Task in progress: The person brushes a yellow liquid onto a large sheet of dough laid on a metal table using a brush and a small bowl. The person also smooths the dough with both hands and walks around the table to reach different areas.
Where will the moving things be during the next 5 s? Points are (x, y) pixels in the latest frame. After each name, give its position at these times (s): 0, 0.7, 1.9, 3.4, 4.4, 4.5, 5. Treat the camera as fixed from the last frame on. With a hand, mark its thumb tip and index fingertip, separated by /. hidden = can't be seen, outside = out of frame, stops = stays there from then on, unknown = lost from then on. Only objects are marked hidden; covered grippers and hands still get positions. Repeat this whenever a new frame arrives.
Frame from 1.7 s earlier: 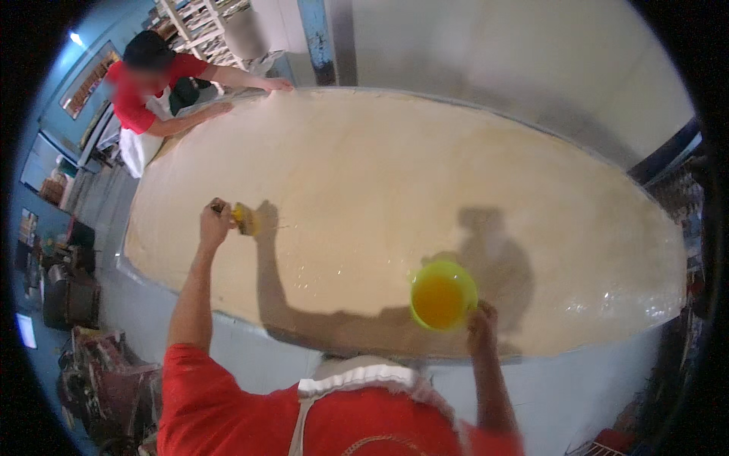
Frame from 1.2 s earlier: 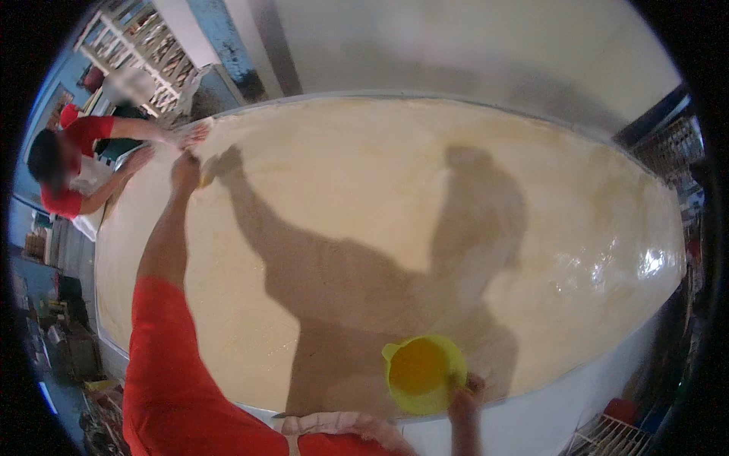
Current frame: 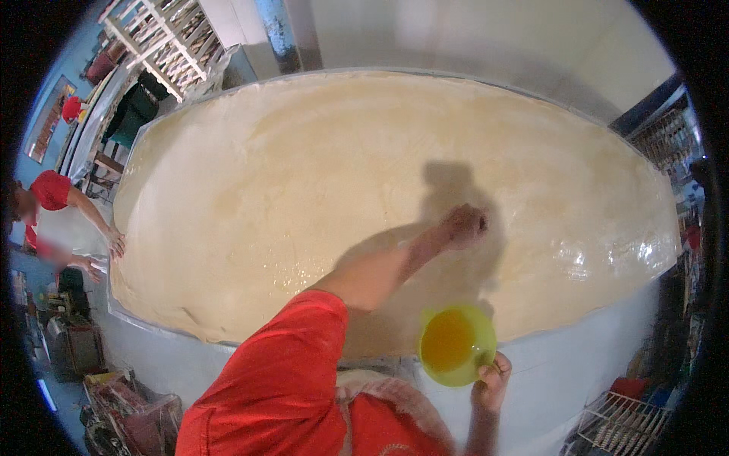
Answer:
yellow-handled brush: (482, 226) (412, 270) (337, 331) (273, 358) (137, 241) (138, 243) (119, 205)
lime green plastic jug: (457, 344) (471, 402) (476, 427) (422, 415) (226, 284) (225, 283) (234, 293)
left hand: (469, 225)/(467, 216) (409, 277)/(400, 271) (336, 324)/(329, 320) (250, 351)/(256, 352) (122, 231)/(127, 236) (124, 232)/(127, 237) (114, 192)/(113, 194)
right hand: (483, 369)/(482, 362) (489, 423)/(490, 417) (495, 453)/(499, 438) (450, 430)/(450, 425) (248, 288)/(257, 288) (248, 289)/(257, 289) (246, 304)/(254, 302)

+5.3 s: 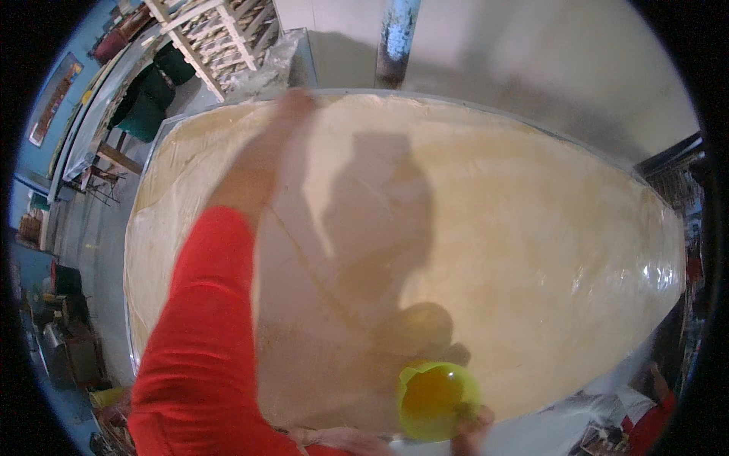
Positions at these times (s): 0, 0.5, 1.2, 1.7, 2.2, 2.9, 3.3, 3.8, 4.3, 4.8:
yellow-handled brush: (165, 214) (213, 168) (363, 285) (260, 323) (186, 345) (224, 392) (160, 448) (132, 402) (137, 257) (153, 196)
lime green plastic jug: (437, 400) (427, 397) outside outside outside outside outside (187, 418) (219, 387) (234, 392)
left hand: (310, 103)/(304, 101) (212, 172)/(203, 165) (353, 282)/(353, 270) (268, 303)/(263, 297) (191, 340)/(186, 337) (215, 383)/(216, 384) (130, 428)/(137, 428) (111, 382)/(119, 385) (132, 239)/(133, 240) (149, 181)/(151, 181)
right hand: (462, 421)/(460, 419) (455, 415)/(462, 418) outside outside outside outside outside (205, 435)/(216, 447) (238, 417)/(250, 428) (247, 425)/(259, 438)

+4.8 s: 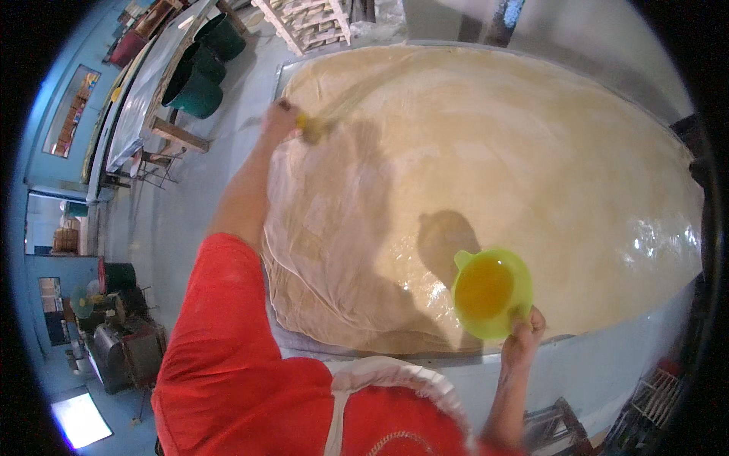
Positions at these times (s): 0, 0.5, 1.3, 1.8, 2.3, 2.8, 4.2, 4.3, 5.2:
yellow-handled brush: (304, 123) (385, 291) (373, 343) (459, 446) outside outside outside outside outside
lime green plastic jug: (491, 293) (470, 358) (442, 406) (445, 441) outside outside outside outside outside
left hand: (303, 106)/(299, 109) (360, 290)/(359, 284) (352, 341)/(350, 335) outside outside (549, 431)/(550, 422) (546, 393)/(544, 385) (549, 391)/(546, 384) (553, 357)/(546, 351)
right hand: (514, 319)/(525, 329) (470, 406)/(472, 392) outside/(437, 448) outside outside outside outside outside (551, 425)/(549, 424)

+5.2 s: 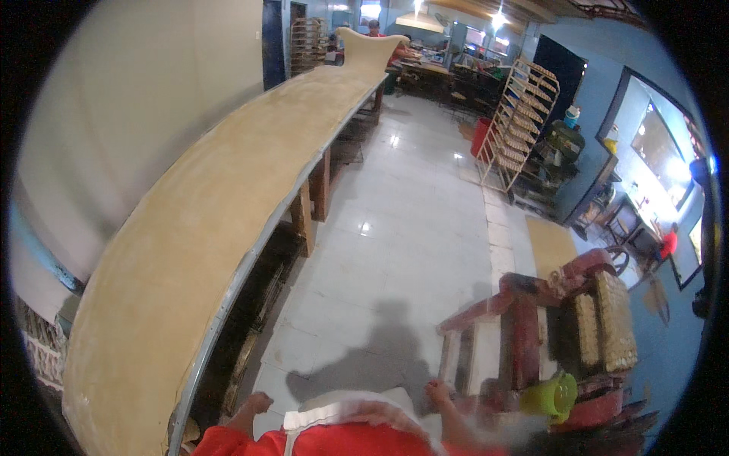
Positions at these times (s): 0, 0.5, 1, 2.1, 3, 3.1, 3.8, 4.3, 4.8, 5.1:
left hand: (275, 403)/(270, 407) (299, 375)/(293, 380) (332, 336)/(325, 339) (362, 183)/(359, 183) (415, 201)/(408, 205) (418, 202)/(411, 205) (428, 152)/(425, 153) (414, 154)/(411, 155) (430, 151)/(426, 155) (422, 141)/(417, 144)
right hand: (425, 386)/(427, 386) (421, 341)/(423, 342) (434, 311)/(437, 312) (466, 281)/(468, 284) (490, 207)/(490, 210) (487, 211)/(487, 215) (486, 201)/(486, 205) (484, 192)/(484, 194) (474, 149)/(475, 150) (473, 151)/(473, 151)

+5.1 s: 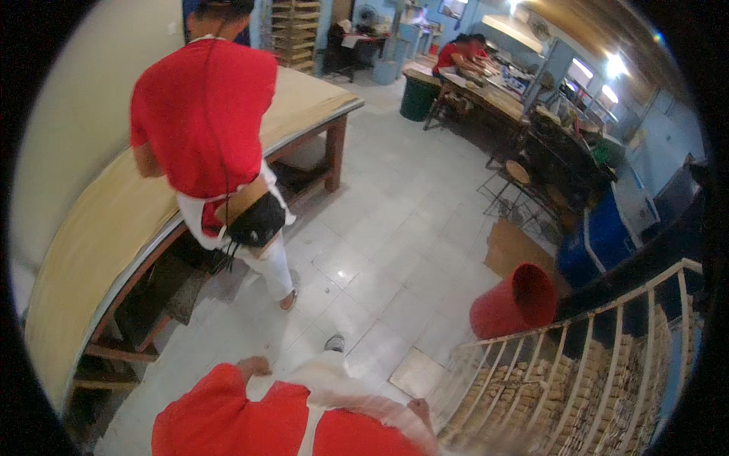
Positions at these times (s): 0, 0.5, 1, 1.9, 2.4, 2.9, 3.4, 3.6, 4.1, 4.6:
large top sheet of dough: (294, 100) (294, 100) (294, 100) (294, 100) (294, 100) (294, 100) (278, 88) (270, 95) (269, 93) (267, 88)
left hand: (272, 374)/(264, 371) (375, 245)/(369, 245) (314, 239)/(309, 238) (363, 112)/(359, 116) (367, 136)/(364, 142) (360, 111)/(358, 116) (334, 89)/(332, 95) (333, 89)/(329, 96) (335, 101)/(337, 108) (325, 89)/(327, 96)
right hand: (408, 403)/(409, 401) (426, 347)/(427, 348) (453, 245)/(454, 247) (445, 195)/(444, 194) (405, 117)/(406, 119) (341, 102)/(339, 106) (347, 89)/(343, 94) (318, 89)/(320, 91) (286, 75)/(282, 79) (260, 55)/(256, 58)

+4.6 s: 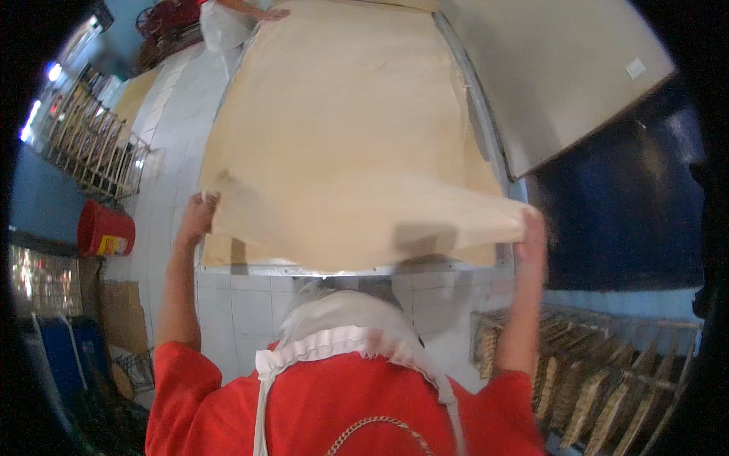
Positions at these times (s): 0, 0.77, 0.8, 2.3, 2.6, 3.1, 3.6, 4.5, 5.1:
large top sheet of dough: (347, 142) (343, 147) (342, 145) (337, 129) (336, 116) (331, 113) (328, 132) (344, 138) (380, 135)
left hand: (217, 201)/(215, 203) (215, 233)/(212, 226) (218, 225)/(214, 217) (224, 165)/(216, 169) (247, 136)/(232, 137) (219, 145)/(213, 149) (219, 173)/(215, 182) (251, 223)/(244, 194) (425, 238)/(432, 208)
right hand: (521, 215)/(522, 209) (497, 243)/(508, 229) (494, 238)/(505, 224) (406, 169)/(412, 146) (341, 174)/(341, 149) (303, 183)/(304, 161) (283, 207)/(277, 183) (434, 227)/(455, 213) (506, 236)/(508, 236)

